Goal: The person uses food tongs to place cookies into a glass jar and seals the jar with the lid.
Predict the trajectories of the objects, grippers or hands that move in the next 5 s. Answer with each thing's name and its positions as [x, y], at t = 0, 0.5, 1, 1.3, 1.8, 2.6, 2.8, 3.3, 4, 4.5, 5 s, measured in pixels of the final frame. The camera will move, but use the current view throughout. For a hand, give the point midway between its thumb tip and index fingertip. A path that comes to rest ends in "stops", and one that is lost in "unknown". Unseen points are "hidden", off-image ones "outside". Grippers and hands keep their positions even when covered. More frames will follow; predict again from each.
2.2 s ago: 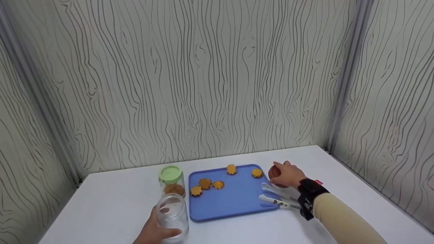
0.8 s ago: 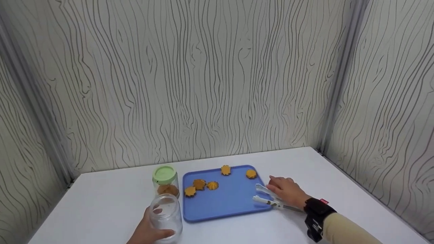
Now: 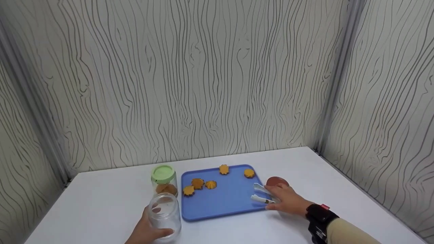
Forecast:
white food tongs: [271, 197] [273, 200] [275, 202] [271, 199] [257, 195] [238, 191] [235, 191] [230, 191] [223, 187] [223, 187] [228, 185]
right hand: [271, 202] [278, 206] [283, 214] [277, 211] [266, 204] [248, 202] [245, 203] [240, 203] [233, 198] [233, 199] [237, 195]

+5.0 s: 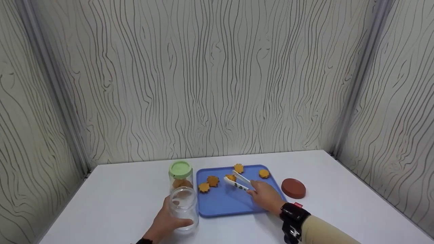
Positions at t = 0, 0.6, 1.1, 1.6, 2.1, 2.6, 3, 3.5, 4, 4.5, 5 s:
white food tongs: [243, 184] [242, 181] [239, 178] [233, 179] [222, 184] [210, 191] [201, 196] [202, 196] [215, 193] [225, 192] [230, 192]
orange swirl cookie: [231, 178] [228, 174] [223, 171] [216, 172] [203, 176] [190, 185] [182, 191] [182, 216] [189, 216] stops
right hand: [253, 195] [254, 191] [251, 188] [245, 188] [235, 192] [224, 199] [216, 204] [218, 204] [229, 202] [238, 203] [243, 202]

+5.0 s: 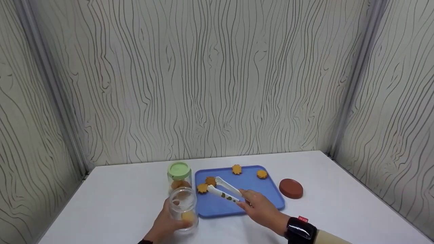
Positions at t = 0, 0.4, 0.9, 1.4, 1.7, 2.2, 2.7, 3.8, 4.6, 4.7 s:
white food tongs: [229, 192] [230, 193] [232, 190] [227, 187] [226, 187] [224, 185] [222, 186] [228, 187] stops
right hand: [241, 202] [242, 202] [243, 201] [237, 202] [236, 202] [234, 199] [232, 199] [239, 197] [243, 196] [243, 197]

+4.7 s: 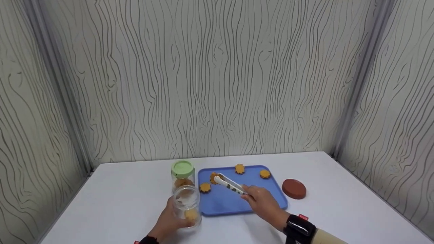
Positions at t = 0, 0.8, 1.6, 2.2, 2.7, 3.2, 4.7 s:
white food tongs: [233, 186] [222, 189] [210, 193] [207, 193] [214, 191] [222, 193] [225, 195]
brown flower-shaped cookie: [216, 178] [203, 180] [188, 185] [186, 214] [184, 215] [184, 215] hidden
right hand: [246, 196] [236, 199] [223, 203] [221, 202] [228, 202] [236, 203] [237, 205]

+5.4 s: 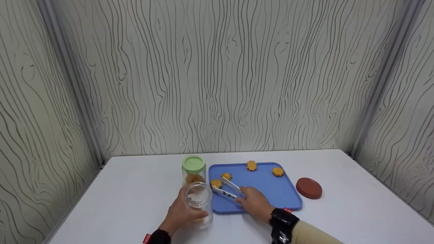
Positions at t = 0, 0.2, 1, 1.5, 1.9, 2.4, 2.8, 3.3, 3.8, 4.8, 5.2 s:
white food tongs: [231, 191] [231, 190] [228, 190] [236, 189] [240, 189] [243, 189] [245, 189] [249, 189] [252, 190] [259, 192] [258, 191]
golden flower-shaped cookie: [216, 184] [216, 184] [217, 184] [223, 182] [227, 182] [231, 182] [232, 182] [236, 182] [239, 182] [245, 183] [244, 182]
right hand: [242, 202] [241, 202] [239, 200] [246, 199] [251, 200] [255, 200] [257, 201] [261, 201] [264, 202] [270, 205] [270, 205]

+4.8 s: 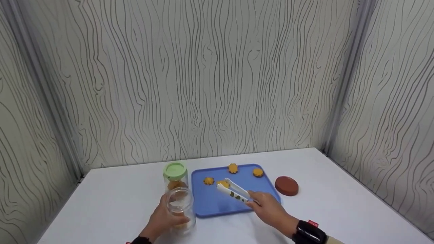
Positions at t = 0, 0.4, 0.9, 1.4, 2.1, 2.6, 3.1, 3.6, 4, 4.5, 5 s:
white food tongs: [239, 192] [238, 192] [234, 192] [228, 195] [210, 198] [199, 199] [197, 197] [206, 195] [217, 196] [226, 195] [229, 197]
golden flower-shaped cookie: [224, 184] [223, 184] [219, 184] [211, 186] [193, 190] [182, 191] [182, 217] stops
right hand: [250, 204] [250, 204] [246, 204] [240, 205] [224, 207] [214, 207] [212, 205] [220, 205] [231, 207] [239, 207] [241, 207]

